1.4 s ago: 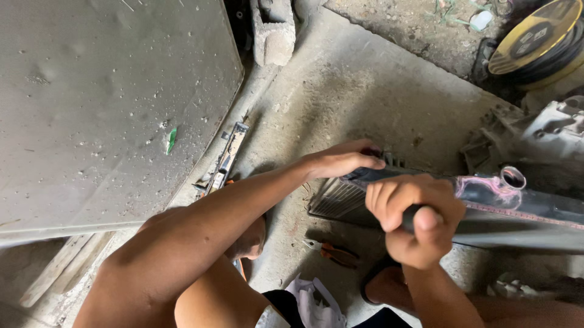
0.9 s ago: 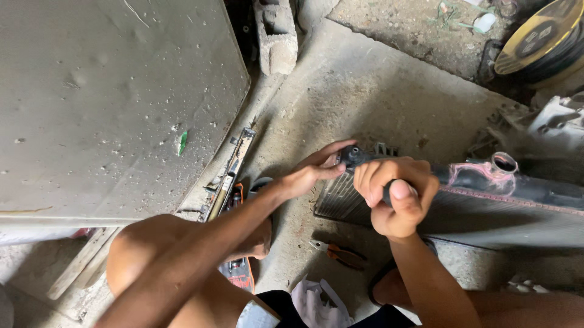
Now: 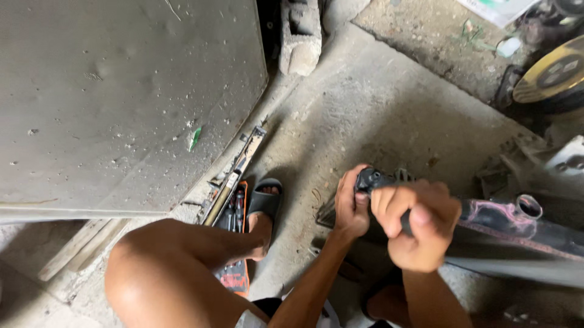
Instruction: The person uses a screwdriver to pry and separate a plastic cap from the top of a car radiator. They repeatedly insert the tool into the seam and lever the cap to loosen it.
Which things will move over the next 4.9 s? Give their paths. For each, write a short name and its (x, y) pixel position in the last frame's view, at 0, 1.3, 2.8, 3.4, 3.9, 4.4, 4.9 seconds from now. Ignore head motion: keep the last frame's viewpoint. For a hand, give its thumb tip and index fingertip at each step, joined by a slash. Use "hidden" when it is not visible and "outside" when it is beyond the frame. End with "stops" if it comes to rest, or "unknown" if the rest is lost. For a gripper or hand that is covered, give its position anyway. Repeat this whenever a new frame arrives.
black and red screwdriver: (406, 219) (407, 197) (360, 195) (396, 164) (439, 223) (411, 227) (373, 266)
car radiator with black plastic top: (474, 232) (484, 240) (457, 233) (473, 239) (488, 241) (478, 237) (471, 235)
left hand: (365, 187)/(363, 167) (344, 187)/(366, 165) (381, 202)/(374, 187) (363, 193)/(364, 174) (386, 208)/(361, 165) (374, 197)/(360, 167) (361, 203)/(359, 172)
right hand: (424, 216)/(394, 224) (425, 180)/(397, 206) (365, 178)/(359, 202) (421, 123)/(404, 160) (476, 215)/(429, 232) (430, 225)/(400, 235) (359, 268)/(360, 269)

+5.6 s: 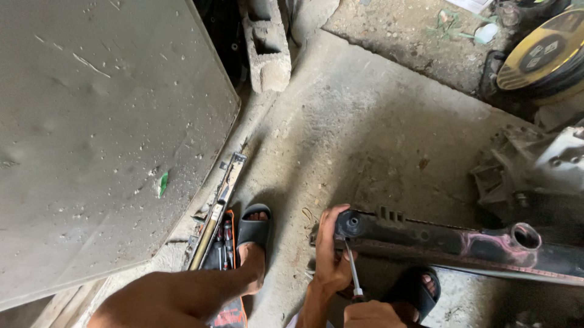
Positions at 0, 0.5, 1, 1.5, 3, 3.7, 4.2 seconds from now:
black and red screwdriver: (358, 292) (353, 273) (390, 300) (420, 251) (434, 298) (408, 278) (417, 284)
car radiator with black plastic top: (461, 250) (466, 250) (472, 256) (513, 268) (495, 268) (486, 245) (497, 253)
left hand: (353, 242)/(345, 206) (350, 238)/(340, 207) (357, 237)/(346, 206) (361, 237)/(347, 207) (368, 217)/(371, 197) (372, 186)/(383, 175) (371, 186)/(383, 182)
right hand: (353, 327)/outside outside/(369, 327) outside/(396, 321) (495, 244)/(446, 267) (469, 308)/(425, 305) (455, 289)/(428, 305) (460, 271)/(428, 288)

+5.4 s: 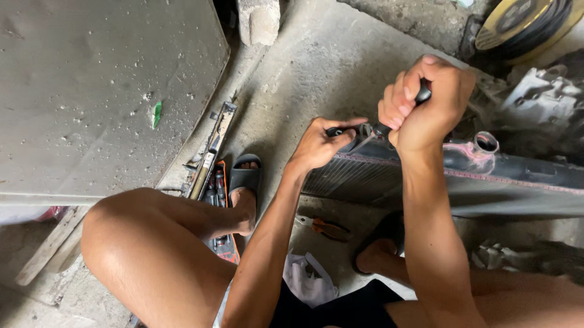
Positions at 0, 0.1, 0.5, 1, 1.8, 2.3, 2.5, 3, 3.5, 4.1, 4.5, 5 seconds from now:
black and red screwdriver: (391, 122) (392, 118) (389, 101) (396, 105) (387, 130) (386, 124) (382, 121) (383, 109) (381, 100) (379, 94) (378, 88) (368, 81)
car radiator with black plastic top: (456, 180) (457, 180) (459, 180) (467, 182) (458, 182) (457, 182) (456, 183) (458, 182) (461, 181) (462, 180) (463, 177) (469, 176)
left hand: (354, 133)/(366, 120) (352, 135)/(363, 123) (351, 132)/(362, 120) (355, 135)/(365, 120) (354, 132)/(363, 120) (354, 133)/(363, 123) (353, 133)/(364, 122) (353, 135)/(363, 120) (352, 133)/(364, 119) (351, 134)/(362, 120) (349, 129)/(360, 116) (347, 121)/(354, 109)
right hand: (435, 58)/(420, 93) (435, 53)/(420, 90) (429, 29)/(414, 65) (433, 23)/(429, 55) (419, 85)/(405, 124) (427, 59)/(414, 98) (418, 56)/(405, 96) (412, 37)/(405, 74) (406, 24)/(405, 57) (401, 16)/(400, 47) (396, 11)/(395, 38) (383, 10)/(383, 28)

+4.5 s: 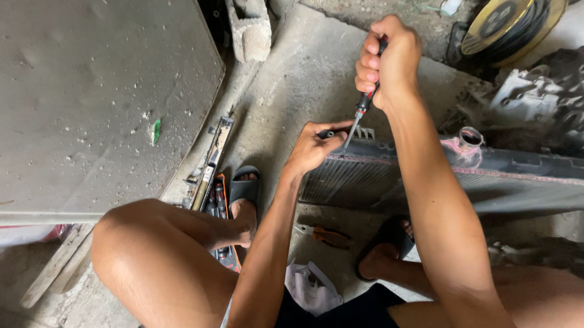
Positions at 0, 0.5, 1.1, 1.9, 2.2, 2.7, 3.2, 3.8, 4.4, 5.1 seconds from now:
black and red screwdriver: (367, 97) (358, 90) (387, 118) (374, 166) (370, 141) (367, 113) (395, 184) (375, 132) (382, 165) (335, 158)
car radiator with black plastic top: (456, 178) (462, 177) (454, 180) (448, 182) (448, 182) (450, 185) (495, 191) (450, 184) stops
left hand: (343, 137)/(352, 124) (340, 129)/(347, 117) (340, 138)/(350, 125) (342, 140)/(352, 127) (343, 139)/(351, 129) (344, 146)/(353, 130) (345, 143)/(354, 129) (343, 145)/(353, 131) (345, 143)/(355, 130) (342, 147)/(347, 141)
right hand: (378, 24)/(379, 49) (367, 24)/(368, 41) (429, 50)/(422, 87) (377, 126)/(375, 160) (379, 100)/(377, 134) (387, 40)/(385, 72) (429, 151)/(408, 195) (407, 81)/(401, 112) (393, 134)/(385, 155) (341, 134)/(342, 147)

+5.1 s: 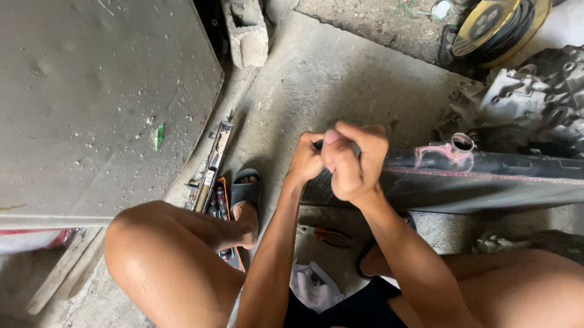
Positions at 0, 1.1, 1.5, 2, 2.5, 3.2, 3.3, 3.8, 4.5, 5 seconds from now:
black and red screwdriver: (333, 157) (355, 121) (354, 118) (364, 140) (355, 123) (358, 133) (357, 133) (356, 112) (364, 153) (370, 129)
left hand: (339, 147)/(344, 142) (336, 147)/(343, 134) (337, 144)/(343, 132) (336, 148)/(343, 135) (335, 149)/(342, 135) (329, 132)/(341, 144) (328, 137)/(342, 136) (327, 140)/(339, 136) stops
right hand: (338, 133)/(339, 146) (368, 58)/(370, 88) (364, 51)/(365, 82) (369, 107)/(365, 139) (369, 60)/(369, 92) (374, 76)/(371, 110) (374, 72)/(371, 104) (368, 45)/(369, 71) (373, 120)/(366, 152) (401, 71)/(394, 98)

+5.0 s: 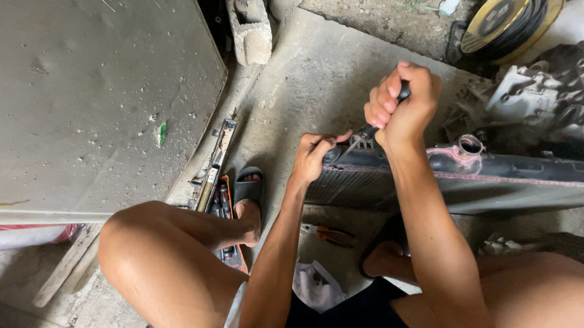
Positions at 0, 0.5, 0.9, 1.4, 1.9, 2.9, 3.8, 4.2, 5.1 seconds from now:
black and red screwdriver: (374, 127) (388, 145) (368, 173) (369, 138) (369, 121) (371, 117) (374, 137) (360, 159) (357, 119)
left hand: (331, 142)/(345, 139) (333, 147)/(335, 156) (334, 145)/(339, 154) (335, 145)/(345, 147) (335, 140)/(348, 136) (336, 135)/(352, 129) (336, 132)/(350, 129) (337, 133)/(348, 134) (336, 129)/(347, 128)
right hand: (406, 68)/(399, 95) (432, 102)/(419, 135) (383, 148)/(371, 158) (408, 79)/(397, 112) (399, 53)/(393, 84) (400, 48)/(396, 78) (406, 96)/(395, 130) (363, 129)/(360, 158) (377, 55)/(376, 90)

